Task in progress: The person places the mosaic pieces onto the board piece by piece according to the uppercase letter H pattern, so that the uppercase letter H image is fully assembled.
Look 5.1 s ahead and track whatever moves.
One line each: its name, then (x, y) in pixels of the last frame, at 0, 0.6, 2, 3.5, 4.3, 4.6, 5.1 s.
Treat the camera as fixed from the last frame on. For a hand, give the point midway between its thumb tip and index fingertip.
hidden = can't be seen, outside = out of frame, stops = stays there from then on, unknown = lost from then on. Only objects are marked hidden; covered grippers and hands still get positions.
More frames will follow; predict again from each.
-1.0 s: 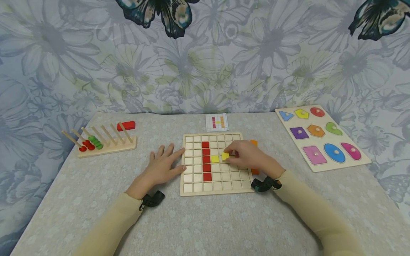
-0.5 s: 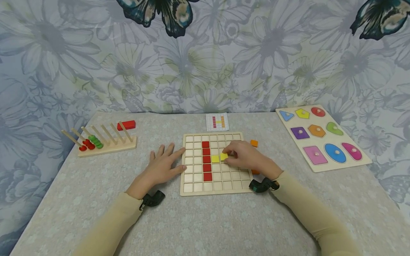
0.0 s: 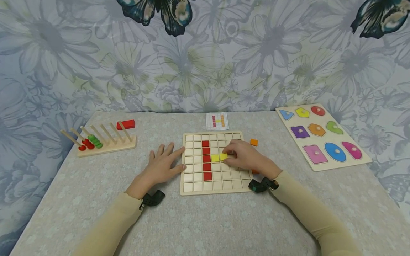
right hand: (218, 158) (218, 159) (218, 158) (247, 139) (249, 143) stops

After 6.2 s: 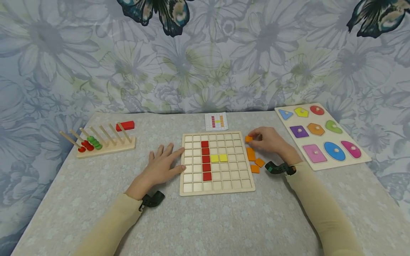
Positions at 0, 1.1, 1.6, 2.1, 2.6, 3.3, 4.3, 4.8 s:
orange square tile: (249, 139) (230, 141) (230, 142) stops
right hand: (244, 140) (225, 141) (225, 143) (225, 143) (225, 144) (225, 144) (226, 144) (244, 145)

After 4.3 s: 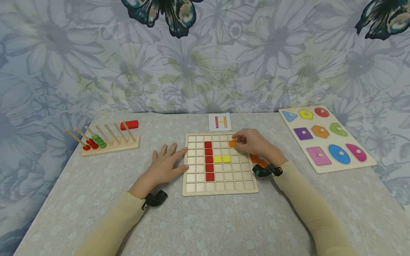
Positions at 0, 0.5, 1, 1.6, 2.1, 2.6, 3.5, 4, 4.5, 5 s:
orange square tile: (263, 164) (263, 164) (263, 164) (263, 164) (265, 166) (265, 165) (265, 157) (251, 150) (241, 147) (238, 149)
right hand: (228, 143) (247, 145) (256, 154) (258, 166) (259, 167) (260, 166) (260, 159) (246, 152) (236, 149) (233, 149)

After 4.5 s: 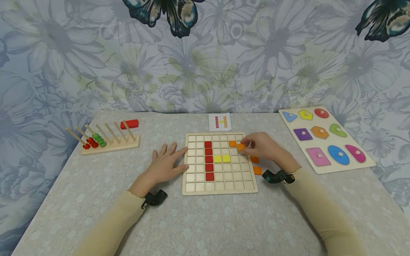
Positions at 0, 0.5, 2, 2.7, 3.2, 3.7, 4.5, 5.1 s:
orange square tile: (241, 146) (237, 148) (234, 150) stops
right hand: (236, 148) (233, 149) (230, 151) (229, 151) (230, 150) (241, 150) (250, 151) (249, 151)

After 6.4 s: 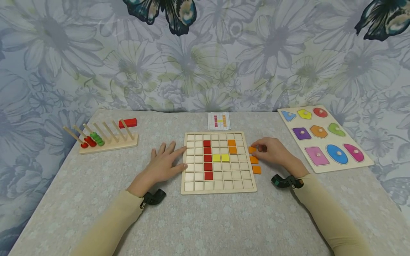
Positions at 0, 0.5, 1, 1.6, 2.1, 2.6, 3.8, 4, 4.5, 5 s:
orange square tile: (252, 150) (252, 150) (252, 149) (252, 149) (245, 150) (239, 153) (235, 155) stops
right hand: (247, 151) (248, 150) (248, 151) (247, 151) (239, 152) (233, 154) (229, 156) stops

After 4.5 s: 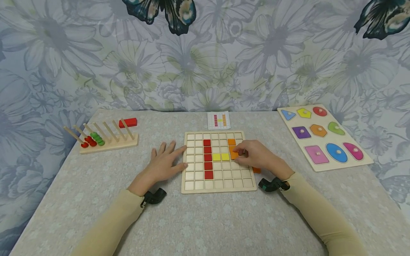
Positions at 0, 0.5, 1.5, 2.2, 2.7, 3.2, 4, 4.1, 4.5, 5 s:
right hand: (229, 157) (229, 157) (229, 157) (235, 151) (247, 154) (249, 157) stops

